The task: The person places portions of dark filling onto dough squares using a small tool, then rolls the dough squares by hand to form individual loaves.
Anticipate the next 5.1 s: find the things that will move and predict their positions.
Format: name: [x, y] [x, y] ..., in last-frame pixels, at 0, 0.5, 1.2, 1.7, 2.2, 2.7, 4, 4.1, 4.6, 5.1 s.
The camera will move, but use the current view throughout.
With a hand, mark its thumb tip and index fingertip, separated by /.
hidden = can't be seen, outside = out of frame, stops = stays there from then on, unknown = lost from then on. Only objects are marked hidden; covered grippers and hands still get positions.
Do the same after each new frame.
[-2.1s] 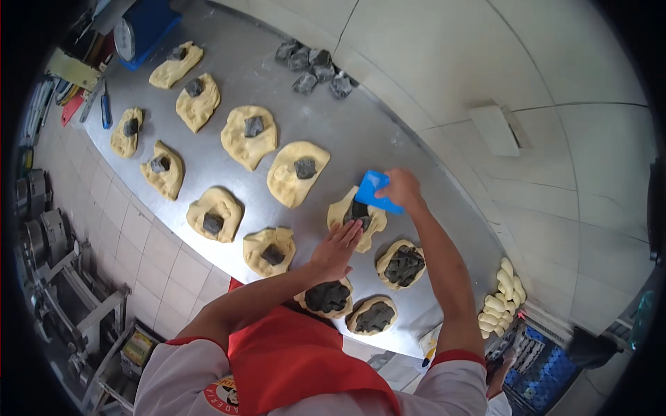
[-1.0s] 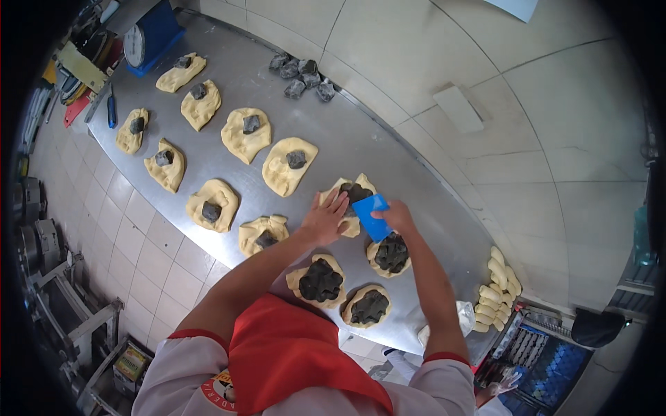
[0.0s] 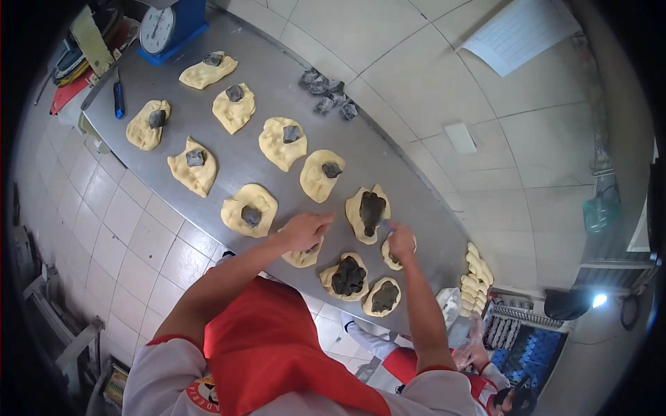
blue plastic dough scraper: [386, 226] [363, 212] [378, 216] [314, 228] [328, 244] [325, 217] [300, 247] [321, 237] [345, 285] [358, 229]
left hand: [325, 231]/[333, 218] [312, 228]/[313, 212] [305, 279]/[311, 241] [302, 285]/[308, 250] [305, 275]/[312, 243] [295, 267]/[303, 237] [251, 241]/[255, 225] [253, 242]/[257, 225] [317, 226]/[330, 205] [317, 190]/[325, 168]
right hand: [385, 242]/[379, 229] [361, 223]/[363, 216] [377, 220]/[380, 213] [319, 232]/[319, 217] [328, 244]/[336, 226] [330, 222]/[336, 204] [299, 261]/[303, 242] [296, 256]/[303, 241] [346, 289]/[352, 281] [361, 235]/[367, 228]

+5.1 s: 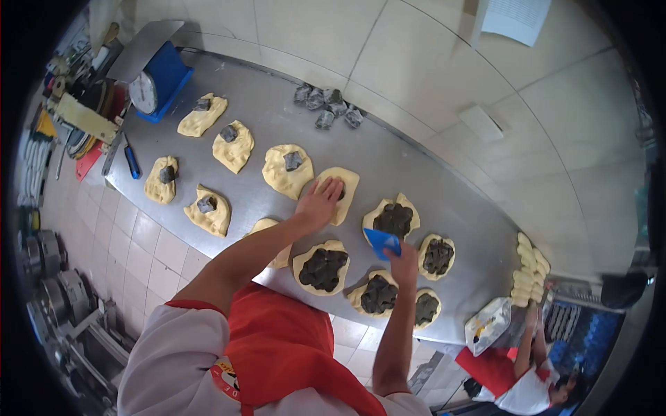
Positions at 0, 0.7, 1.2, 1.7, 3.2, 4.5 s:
blue plastic dough scraper: [382, 243] [348, 166] [372, 179] [360, 169] [349, 214] [288, 209]
left hand: [334, 208]/[338, 183] [351, 239]/[346, 200] [346, 223]/[341, 187] [328, 207]/[333, 183] [281, 279]/[285, 246] [286, 274]/[283, 248]
right hand: [385, 249]/[392, 240] [348, 170]/[348, 152] [371, 182]/[376, 166] [365, 185]/[356, 174] [344, 220]/[347, 209] [290, 213]/[295, 194]

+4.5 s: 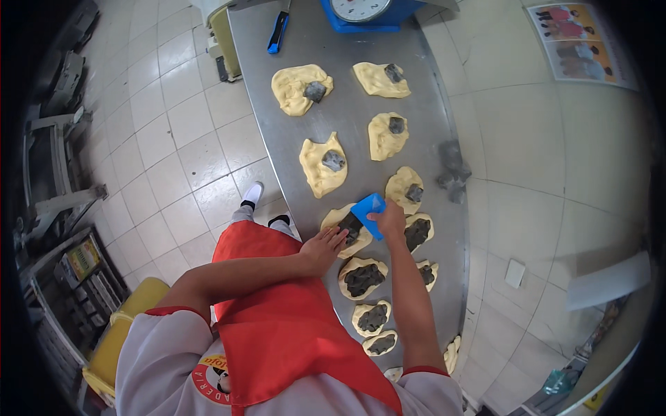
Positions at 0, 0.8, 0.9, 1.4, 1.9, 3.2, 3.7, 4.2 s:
blue plastic dough scraper: [369, 213] [376, 225] [380, 223] [336, 268] [353, 251] [378, 258] [409, 178] [411, 199]
left hand: [331, 261]/[344, 239] [327, 250]/[346, 230] [327, 250]/[346, 230] [331, 238]/[352, 224] [293, 216]/[304, 197] [385, 219]/[406, 188] [371, 228]/[394, 199] [391, 218]/[405, 190]
right hand: [370, 218]/[384, 208] [373, 230]/[387, 221] [378, 228]/[391, 219] [331, 276]/[335, 257] [346, 261]/[352, 244] [380, 264]/[391, 261] [415, 181]/[418, 172] [413, 200]/[423, 192]

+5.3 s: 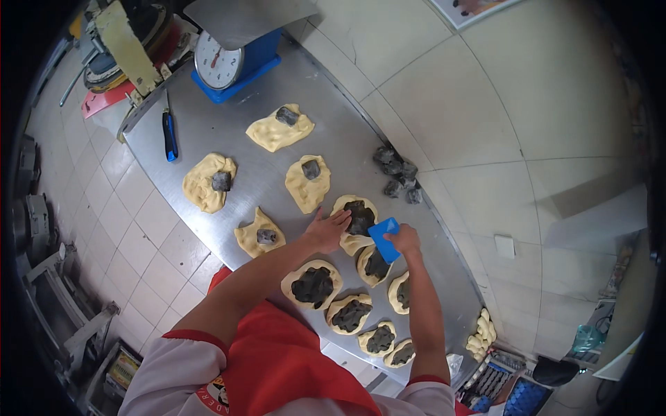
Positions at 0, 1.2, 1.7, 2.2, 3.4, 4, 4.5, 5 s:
blue plastic dough scraper: [386, 238] [346, 239] [362, 233] [345, 252] [352, 188] [344, 166] [323, 193] [291, 189]
left hand: [336, 241]/[349, 216] [279, 237]/[293, 208] [292, 234]/[302, 215] [302, 199]/[311, 178] [306, 220]/[319, 181] [303, 189]/[311, 163] [297, 183]/[307, 162] [231, 155]/[237, 139]
right hand: [383, 234]/[395, 234] [346, 253]/[348, 240] [361, 241]/[362, 234] [340, 256]/[349, 251] [350, 188]/[364, 183] [345, 180]/[343, 164] [328, 222]/[319, 197] [294, 205]/[296, 189]

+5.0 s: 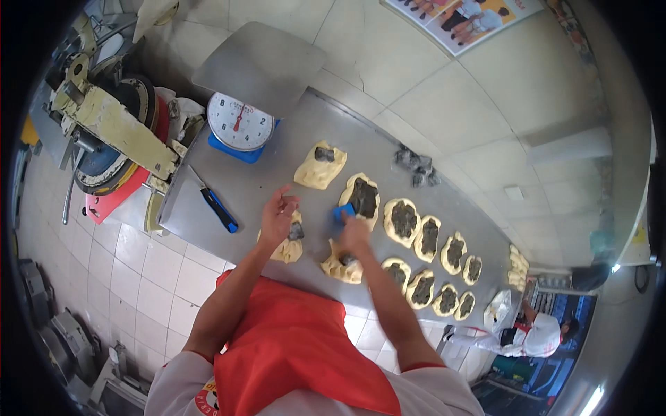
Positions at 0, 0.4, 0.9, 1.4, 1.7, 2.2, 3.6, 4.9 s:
blue plastic dough scraper: [344, 213] [361, 206] [404, 254] [386, 255] [354, 241] [356, 236] [364, 256] [329, 269]
left hand: [295, 207]/[292, 190] [320, 231]/[320, 214] [340, 270]/[350, 256] [356, 289]/[349, 252] [353, 297]/[347, 261] [358, 287]/[350, 258] [338, 269]/[346, 248] [309, 234]/[314, 225]
right hand: [352, 226]/[348, 211] [367, 217]/[367, 207] [407, 257]/[410, 249] [392, 258]/[394, 250] [362, 241]/[357, 232] [356, 240]/[360, 226] [373, 280]/[364, 269] [336, 284]/[334, 267]

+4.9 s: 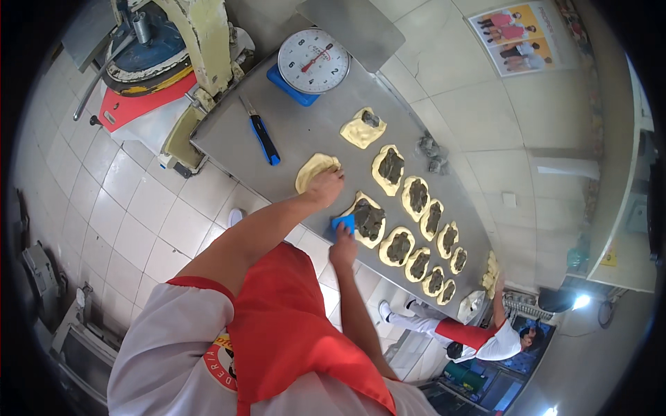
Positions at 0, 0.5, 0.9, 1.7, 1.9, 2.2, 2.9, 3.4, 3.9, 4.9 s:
blue plastic dough scraper: [343, 225] [369, 223] [354, 166] [340, 170] [333, 158] [323, 145] [340, 195] [323, 202] [294, 195] [365, 182]
left hand: [336, 186]/[341, 179] [320, 205]/[329, 183] [318, 208]/[323, 181] [332, 207]/[324, 175] [323, 215]/[322, 179] [313, 213]/[317, 180] [306, 195]/[316, 176] [302, 192]/[312, 170] [285, 178]/[289, 157] [311, 172]/[311, 170]
right hand: [347, 241]/[348, 223] [368, 229]/[374, 219] [358, 169]/[358, 161] [339, 172]/[343, 157] [335, 161]/[341, 148] [330, 147]/[331, 134] [351, 206]/[339, 190] [316, 222]/[317, 204] [290, 209]/[293, 199] [369, 187]/[370, 179]

